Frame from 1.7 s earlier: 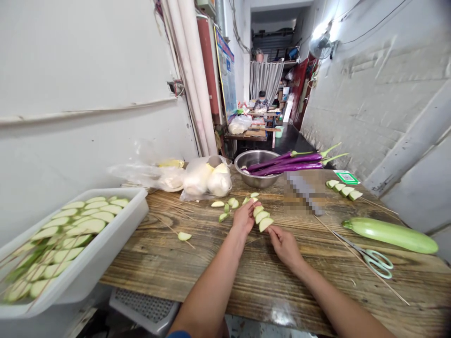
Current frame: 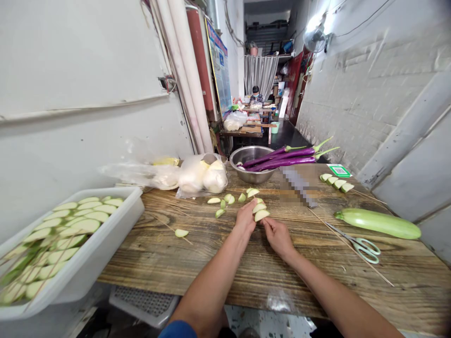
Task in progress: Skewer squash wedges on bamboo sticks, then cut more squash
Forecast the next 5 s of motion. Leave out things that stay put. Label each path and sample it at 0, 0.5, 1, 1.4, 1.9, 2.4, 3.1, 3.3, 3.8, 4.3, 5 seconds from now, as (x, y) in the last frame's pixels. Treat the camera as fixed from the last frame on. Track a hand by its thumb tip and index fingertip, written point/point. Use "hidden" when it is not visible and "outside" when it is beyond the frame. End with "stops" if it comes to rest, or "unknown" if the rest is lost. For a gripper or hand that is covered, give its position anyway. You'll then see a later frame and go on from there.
bamboo skewer of squash wedges: (259, 208) (259, 210) (259, 210) (258, 209) (264, 203) (261, 204) (261, 204) (260, 205) (260, 205) (261, 205) (266, 200)
left hand: (257, 199)/(259, 201) (257, 200)/(258, 202) (257, 199)/(257, 202) (256, 198)/(257, 201) (262, 200)/(264, 200) (263, 202)/(264, 203) (263, 200)/(266, 201) (259, 198)/(262, 198) (261, 199)/(264, 202) (265, 202)/(266, 204) (271, 207)/(273, 209)
right hand: (264, 222)/(261, 228) (264, 225)/(261, 230) (264, 224)/(260, 229) (263, 219)/(260, 225) (269, 215)/(264, 219) (267, 215)/(261, 221) (268, 216)/(264, 222) (266, 217)/(262, 224) (265, 217)/(260, 224) (266, 218)/(262, 224) (271, 215)/(266, 220)

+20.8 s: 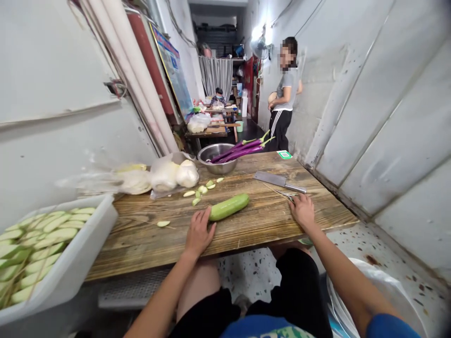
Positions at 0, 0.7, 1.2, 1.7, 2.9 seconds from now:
long pale green squash: (228, 207) (229, 208) (227, 206) (234, 202) (238, 193)
steel cleaver: (276, 180) (276, 180) (276, 180) hidden (246, 186)
left hand: (214, 224)/(212, 208) (213, 224)/(211, 208) (214, 224)/(211, 208) (230, 211)/(230, 196) (232, 192)/(221, 186)
right hand: (292, 202)/(293, 198) (297, 203)/(303, 201) (294, 195)/(297, 189) unknown

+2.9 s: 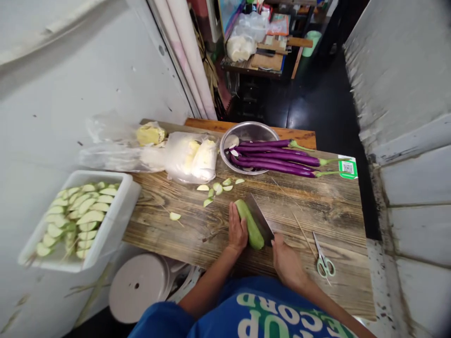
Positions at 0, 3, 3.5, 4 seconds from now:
long pale green squash: (249, 223) (249, 223) (241, 229) (240, 229)
steel cleaver: (262, 218) hidden (269, 244) (302, 254)
left hand: (244, 219)/(234, 204) (242, 217)/(234, 204) (233, 224)/(229, 209) (230, 235)/(236, 209)

